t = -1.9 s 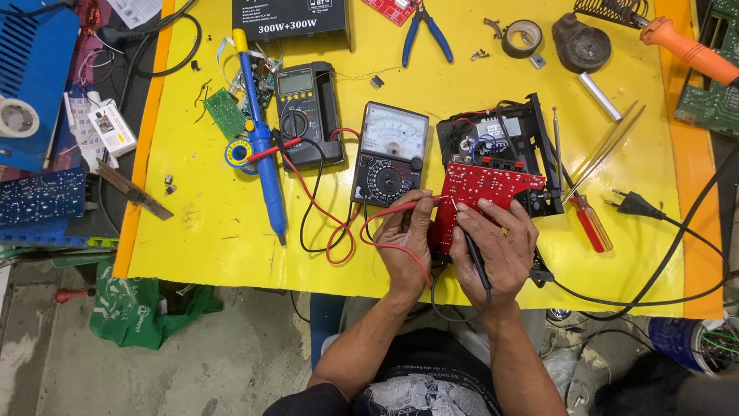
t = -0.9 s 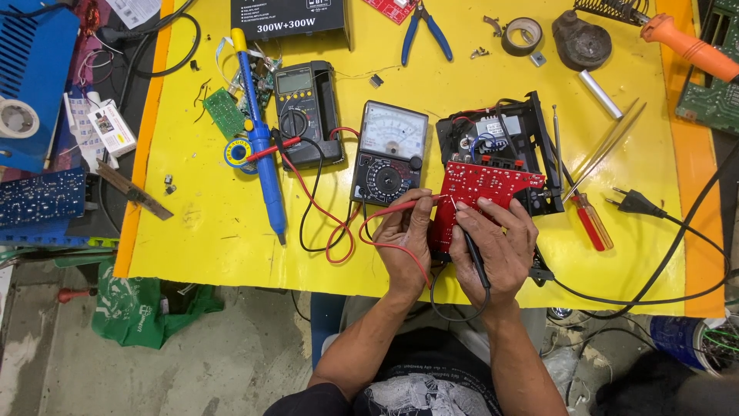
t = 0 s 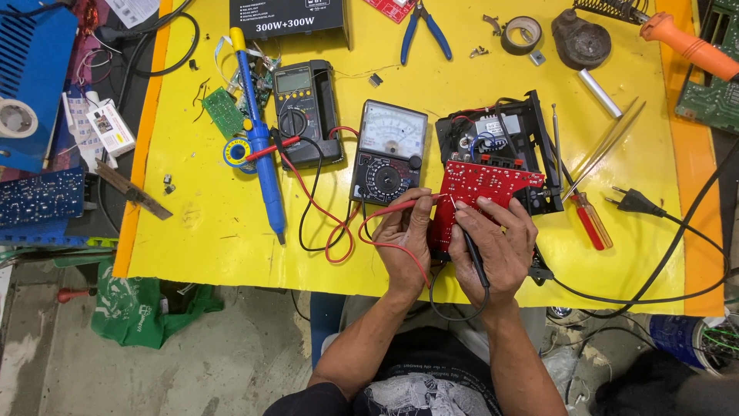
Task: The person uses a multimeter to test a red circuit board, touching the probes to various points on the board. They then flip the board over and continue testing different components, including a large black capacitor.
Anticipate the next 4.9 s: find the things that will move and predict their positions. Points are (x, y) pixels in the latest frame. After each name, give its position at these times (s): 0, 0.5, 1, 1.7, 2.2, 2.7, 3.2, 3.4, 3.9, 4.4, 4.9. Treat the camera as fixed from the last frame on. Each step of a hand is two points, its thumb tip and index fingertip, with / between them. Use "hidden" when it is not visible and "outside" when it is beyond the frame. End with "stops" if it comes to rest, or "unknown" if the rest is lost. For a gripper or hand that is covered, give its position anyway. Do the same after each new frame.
large red circuit board: (475, 205) (475, 205) (482, 212) (488, 212) (488, 210) (481, 214) (479, 213) (480, 212) (482, 214) (477, 217) (476, 218)
red multimeter probe: (412, 203) (412, 202) (409, 204) (447, 176) (447, 178) (442, 181) (442, 182) (442, 182) (442, 185) stops
black multimeter probe: (473, 253) (474, 252) (529, 244) (522, 242) (520, 241) (517, 241) stops
left hand: (432, 199)/(430, 192) (432, 199)/(429, 190) (437, 201)/(435, 193) (480, 177)/(477, 167) (476, 180)/(475, 170) stops
right hand: (453, 225)/(454, 215) (452, 225)/(456, 215) (517, 225)/(518, 211) (507, 217)/(512, 205) (506, 217)/(512, 203) (503, 216)/(508, 205) stops

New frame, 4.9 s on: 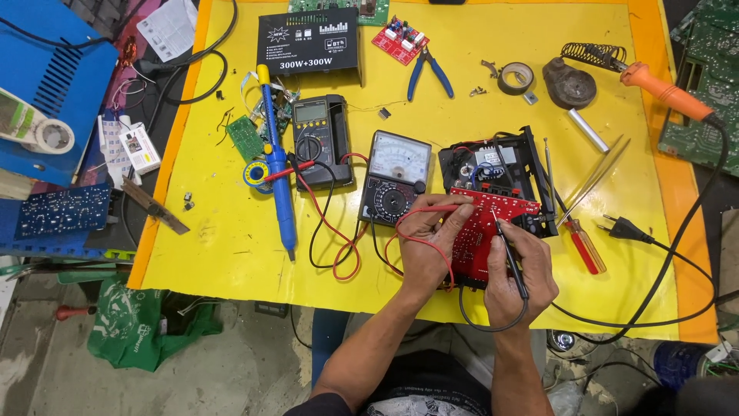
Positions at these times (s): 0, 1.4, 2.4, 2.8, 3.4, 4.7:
large red circuit board: (477, 235) (484, 234) (482, 236) (482, 236) (482, 236) (494, 239)
black multimeter probe: (512, 259) (510, 263) (508, 263) (509, 265) (508, 264) (565, 225)
left hand: (473, 203)/(471, 193) (483, 211)/(480, 197) (483, 213)/(480, 199) (483, 213)/(481, 201) stops
right hand: (498, 238)/(504, 227) (489, 238)/(495, 225) (489, 239)/(493, 227) (488, 239)/(493, 227) (488, 238)/(494, 227) (551, 199)/(524, 178)

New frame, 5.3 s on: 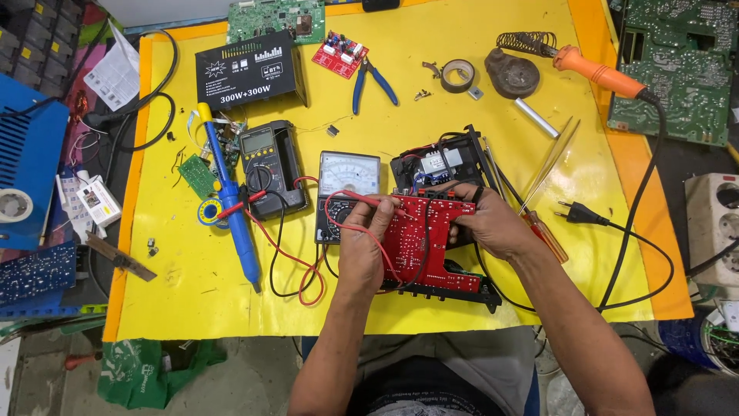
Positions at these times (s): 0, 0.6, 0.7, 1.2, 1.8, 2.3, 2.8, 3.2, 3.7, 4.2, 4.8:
red multimeter probe: (369, 201) (368, 192) (369, 193) (416, 222) (426, 219) (425, 220) (427, 221) (411, 206) (368, 217) (352, 238) (363, 233)
black multimeter probe: (471, 201) (449, 203) (449, 203) (451, 200) (451, 200) (445, 198) (448, 200) (475, 199) (499, 258) (487, 257) (448, 262)
left hand: (391, 202)/(400, 201) (394, 198)/(404, 202) (389, 199)/(397, 198) (449, 242)/(407, 178) (448, 238)/(429, 195) (444, 237)/(423, 195) (445, 241)/(424, 197) (444, 231)/(418, 190) (396, 219)/(405, 205) (377, 229)/(389, 204) (398, 222)/(392, 211)
right hand: (437, 215)/(430, 194) (435, 221)/(432, 213) (436, 219)/(437, 215) (431, 215)/(437, 213) (433, 211)/(436, 210) (432, 216)/(430, 208) (433, 209)/(434, 201) (469, 186)/(460, 175) (485, 236)/(483, 235) (492, 248)/(470, 226) (433, 248)/(438, 229)

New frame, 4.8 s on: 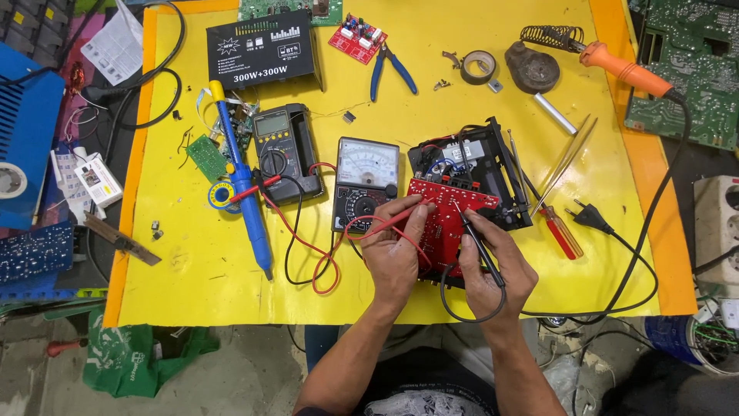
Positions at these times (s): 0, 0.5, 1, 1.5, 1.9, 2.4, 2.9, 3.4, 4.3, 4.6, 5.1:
red multimeter probe: (394, 220) (408, 223) (409, 225) (407, 226) (408, 227) (411, 227) (420, 235) (426, 242) stops
left hand: (431, 209)/(424, 199) (436, 215)/(426, 201) (434, 217)/(427, 203) (434, 217)/(426, 202) (434, 217)/(426, 201) (432, 219)/(424, 206) (443, 223)/(437, 210) (447, 229)/(437, 215) stops

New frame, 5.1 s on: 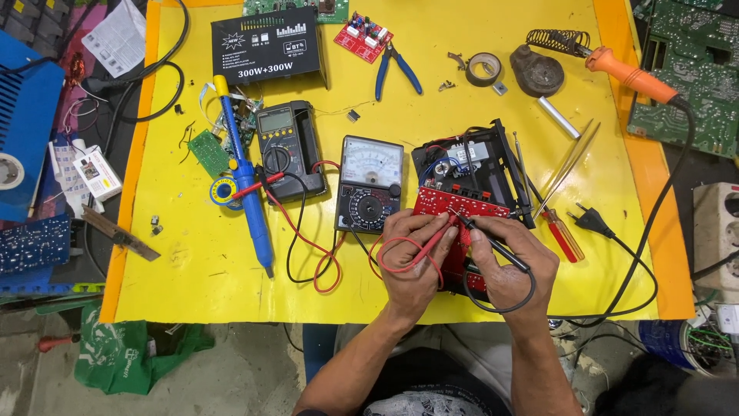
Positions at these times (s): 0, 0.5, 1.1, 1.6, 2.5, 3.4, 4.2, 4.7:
red multimeter probe: (433, 240) (422, 237) (422, 236) (420, 236) (423, 235) (422, 235) (401, 209) (406, 210)
black multimeter probe: (499, 247) (508, 253) (507, 254) (509, 253) (506, 253) (506, 252) (519, 280) (503, 289)
left hand: (456, 229)/(447, 214) (448, 224)/(438, 208) (447, 224)/(440, 210) (446, 224)/(438, 208) (448, 221)/(441, 206) (448, 222)/(440, 207) (430, 206)/(430, 201) (438, 206)/(435, 196)
right hand: (474, 230)/(476, 218) (484, 237)/(486, 221) (482, 236)/(485, 221) (486, 236)/(489, 221) (485, 234)/(487, 219) (485, 235)/(487, 220) (491, 274)/(501, 249) (479, 284)/(486, 260)

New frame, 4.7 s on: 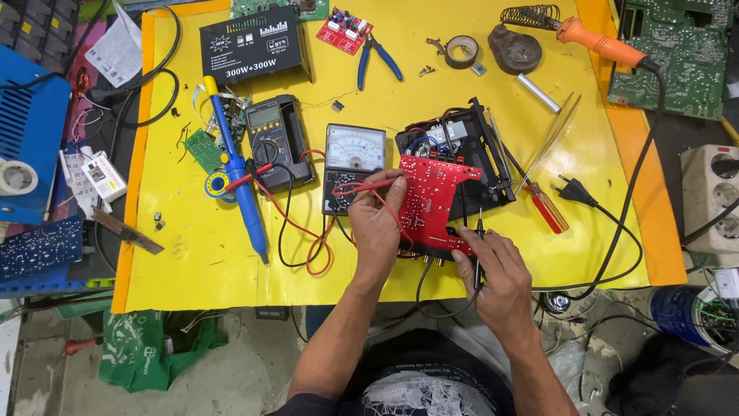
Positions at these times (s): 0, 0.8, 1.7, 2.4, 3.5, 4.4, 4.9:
red multimeter probe: (378, 185) (395, 197) (393, 204) (391, 203) (392, 205) (404, 210) (404, 213)
black multimeter probe: (478, 257) (478, 231) (456, 229) (462, 231) (459, 229) (477, 219) (472, 215)
left hand: (407, 179)/(405, 170) (423, 192)/(417, 179) (418, 195)/(410, 183) (418, 195)/(410, 182) (419, 194)/(413, 182) (426, 202)/(417, 185) (426, 205)/(415, 187)
right hand: (455, 254)/(461, 230) (466, 222)/(474, 200) (442, 214)/(445, 200) (445, 216)/(449, 200) (444, 214)/(447, 199) (456, 204)/(454, 194) (450, 205)/(448, 191)

